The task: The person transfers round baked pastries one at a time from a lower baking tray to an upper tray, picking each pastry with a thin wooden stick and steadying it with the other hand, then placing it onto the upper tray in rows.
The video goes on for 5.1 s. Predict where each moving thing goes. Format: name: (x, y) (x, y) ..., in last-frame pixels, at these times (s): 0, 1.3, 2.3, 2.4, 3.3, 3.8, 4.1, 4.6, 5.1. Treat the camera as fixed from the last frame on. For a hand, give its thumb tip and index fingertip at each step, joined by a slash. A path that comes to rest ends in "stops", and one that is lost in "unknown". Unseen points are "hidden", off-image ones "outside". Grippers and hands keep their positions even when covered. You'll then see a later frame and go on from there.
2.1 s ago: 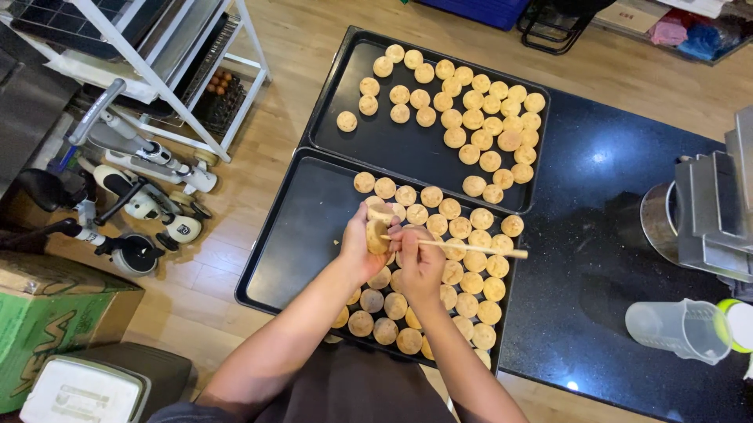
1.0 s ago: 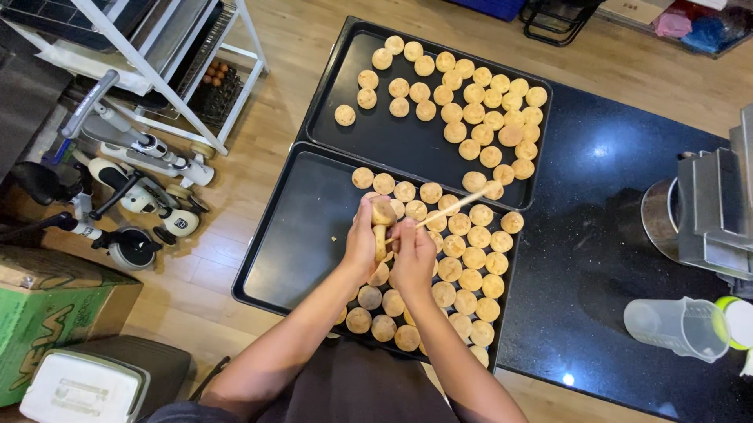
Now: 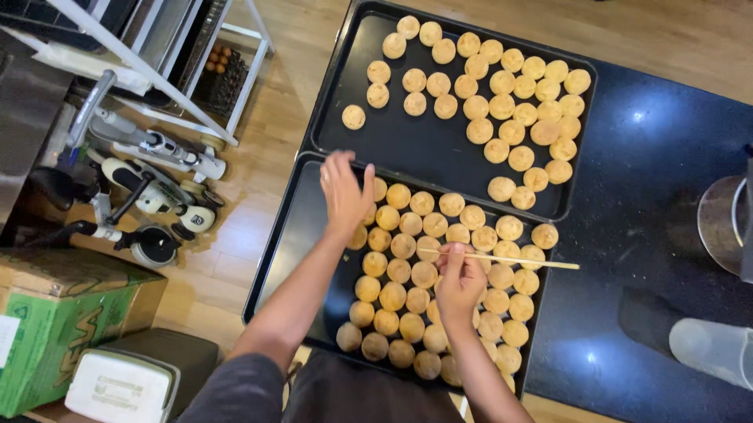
thin wooden stick: (499, 258) (502, 257) (489, 291) (513, 313) (484, 251) (464, 257) (472, 251) (516, 233) (612, 269)
pair of round golden pastries: (366, 106) (405, 249) (394, 266) (393, 269) (402, 267) (377, 263) (343, 265) hidden hidden
left hand: (372, 169)/(350, 154) (383, 206)/(420, 209) (367, 226)/(402, 226) (366, 227)/(403, 228) (381, 230)/(406, 222) (360, 231)/(379, 223) (356, 259)/(332, 245) (379, 212)/(352, 196) (453, 124)/(443, 89)
right hand: (455, 249)/(441, 253) (439, 226)/(423, 234) (426, 290)/(418, 294) (428, 296)/(417, 301) (423, 264)/(413, 275) (415, 261)/(401, 276) (433, 258)/(418, 273) (475, 235)/(457, 246) (565, 258)/(543, 265)

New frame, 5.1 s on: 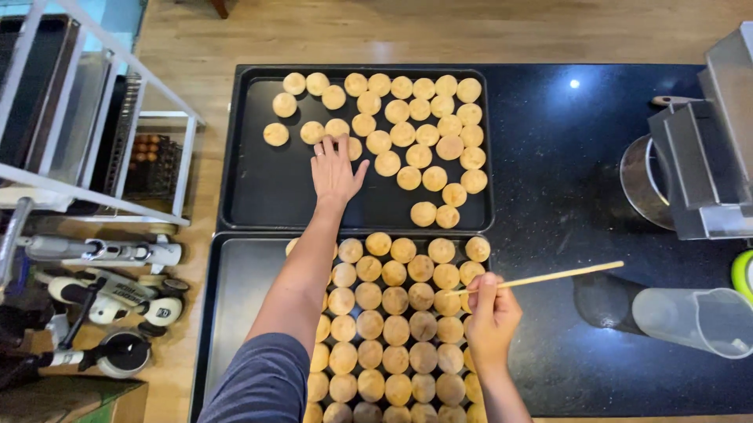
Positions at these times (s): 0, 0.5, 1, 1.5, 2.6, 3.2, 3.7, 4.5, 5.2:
thin wooden stick: (533, 280) (499, 231) (436, 301) (394, 347) hidden (356, 338) (401, 295) (574, 322) (550, 296)
pair of round golden pastries: (340, 148) (357, 198) (344, 318) (336, 329) (310, 319) (258, 365) (291, 389) hidden hidden
pair of round golden pastries: (398, 170) (398, 170) (398, 170) (398, 170) (398, 170) (398, 170) (398, 170) (402, 175) (372, 291)
left hand: (365, 164)/(344, 136) (337, 167)/(357, 164) (322, 266)/(359, 255) (320, 284)/(351, 277) (284, 301)/(310, 281) (265, 354)/(259, 342) (292, 374)/(268, 351) (416, 200)/(410, 165) (341, 245)/(384, 246)
right hand: (488, 279)/(470, 291) (446, 228)/(433, 240) (358, 286)/(352, 291) (351, 316)/(345, 317) (320, 350)/(322, 350) (318, 353)/(321, 357) (365, 316)/(364, 325) (517, 314)/(502, 324) (429, 275)/(418, 277)

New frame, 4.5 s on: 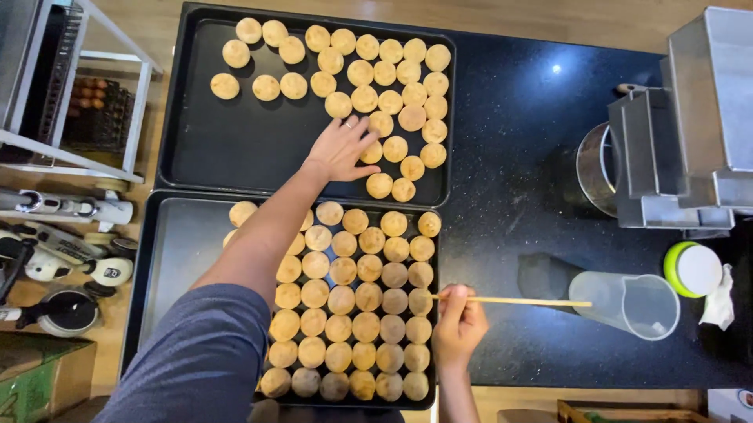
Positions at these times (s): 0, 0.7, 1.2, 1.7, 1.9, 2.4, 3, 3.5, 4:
thin wooden stick: (509, 301) (469, 269) (314, 248) (288, 317) (288, 327) (270, 270) (355, 258) (409, 215) (443, 221)
pair of round golden pastries: (362, 141) (304, 254) (255, 302) (239, 297) (235, 296) (250, 287) (235, 205) hidden hidden
pair of round golden pastries: (280, 87) (280, 87) (280, 87) (280, 87) (280, 87) (280, 87) (280, 87) (280, 87) (295, 104)
left hand: (377, 170)/(373, 132) (276, 204)/(323, 210) (234, 272)/(268, 263) (210, 255)/(251, 263) (201, 260)/(244, 260) (215, 262)/(253, 250) (248, 194)/(219, 189) (298, 115)/(276, 70) (311, 101)/(298, 98)
right hand: (457, 290)/(442, 299) (351, 239)/(344, 240) (262, 274)/(260, 286) (224, 333)/(224, 335) (219, 325)/(222, 330) (231, 306)/(241, 313) (315, 271)/(312, 289) (364, 218)/(353, 233) (391, 222)/(378, 239)

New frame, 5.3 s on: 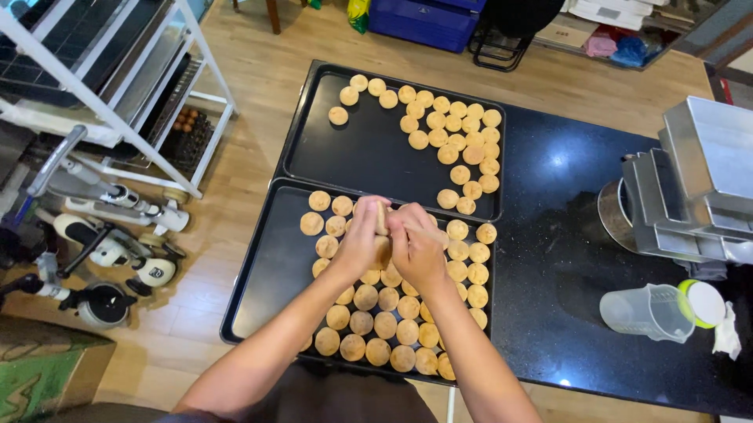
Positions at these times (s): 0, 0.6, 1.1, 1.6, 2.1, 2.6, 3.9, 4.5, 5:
thin wooden stick: (421, 234) (445, 194) (427, 238) (419, 240) (392, 270) hidden hidden hidden (539, 235)
pair of round golden pastries: (382, 233) (378, 248) (365, 243) (358, 242) (351, 243) (344, 241) (300, 252) stops
pair of round golden pastries: (456, 202) (456, 202) (456, 202) (456, 202) (456, 202) (456, 202) (456, 202) (456, 202) (445, 192)
left hand: (366, 203)/(387, 205) (364, 216)/(387, 218) (344, 216)/(370, 215) (337, 216)/(363, 214) (326, 223)/(349, 217) (324, 228)/(340, 220) (460, 199)/(463, 169) (470, 209)/(465, 170) (463, 204)/(462, 173)
right hand: (396, 215)/(391, 223) (397, 212)/(390, 225) (378, 242)/(375, 252) (367, 245)/(365, 253) (366, 254)/(359, 257) (350, 253)/(348, 256) (518, 228)/(506, 236) (584, 228)/(572, 231) (519, 233)/(501, 239)

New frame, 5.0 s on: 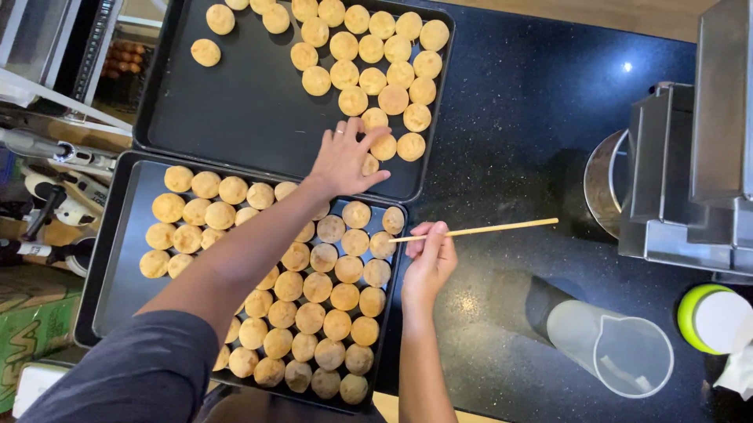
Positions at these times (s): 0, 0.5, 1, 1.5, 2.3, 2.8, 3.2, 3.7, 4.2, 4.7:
thin wooden stick: (473, 230) (470, 245) (428, 247) (191, 359) (148, 385) (179, 326) (195, 294) (210, 265) (393, 225) (447, 246)
pair of round golden pastries: (358, 161) (337, 142) (295, 214) (145, 317) (94, 309) (86, 308) (134, 288) (161, 309) hidden hidden
pair of round golden pastries: (309, 68) (309, 68) (309, 68) (309, 68) (309, 68) (309, 68) (309, 68) (309, 68) (309, 68) (299, 53)
left hand: (386, 177)/(384, 132) (367, 169)/(356, 125) (281, 166)/(320, 183) (137, 256)/(192, 271) (84, 259)/(130, 264) (67, 279)/(122, 263) (114, 266)/(154, 260) (173, 315)/(169, 290) (278, 146)/(276, 108) (306, 90)/(326, 42)
right hand: (442, 227)/(418, 235) (437, 240)/(413, 248) (358, 228)/(344, 235) (123, 308)/(131, 304) (93, 346)/(98, 358) (50, 353)/(68, 353) (90, 313)/(106, 312) (172, 287)/(177, 302) (351, 215)/(339, 225) (407, 234)/(388, 243)

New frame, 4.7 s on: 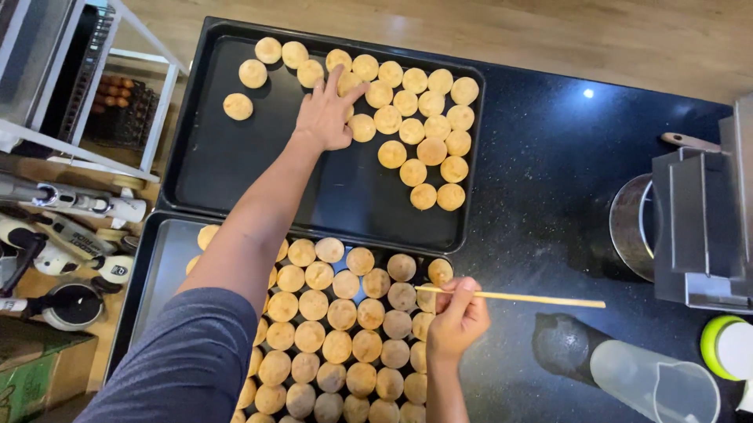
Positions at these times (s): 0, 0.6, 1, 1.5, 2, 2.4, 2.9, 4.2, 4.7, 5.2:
thin wooden stick: (509, 296) (485, 285) (437, 289) outside outside outside outside (406, 290) (457, 290) (363, 297)
pair of round golden pastries: (346, 99) (334, 124) (289, 257) (176, 404) (151, 388) (116, 412) (148, 364) hidden hidden hidden
pair of round golden pastries: (245, 90) (245, 90) (245, 90) (245, 90) (245, 90) (245, 90) (245, 90) (245, 90) (266, 103) (243, 283)
left hand: (341, 131)/(365, 86) (350, 132)/(342, 108) (281, 207)/(322, 217) (187, 330)/(233, 327) (150, 323)/(190, 315) (119, 346)/(161, 337) (146, 311)/(181, 304) (273, 150)/(242, 119) (292, 101)/(267, 90) (243, 221)/(275, 230)
right hand: (466, 283)/(445, 291) (442, 274)/(421, 284) (368, 263)/(352, 271) (195, 378)/(200, 373) outside outside (116, 415)/(130, 407) (343, 285)/(333, 300) (411, 283)/(394, 290) (292, 271)/(285, 278)

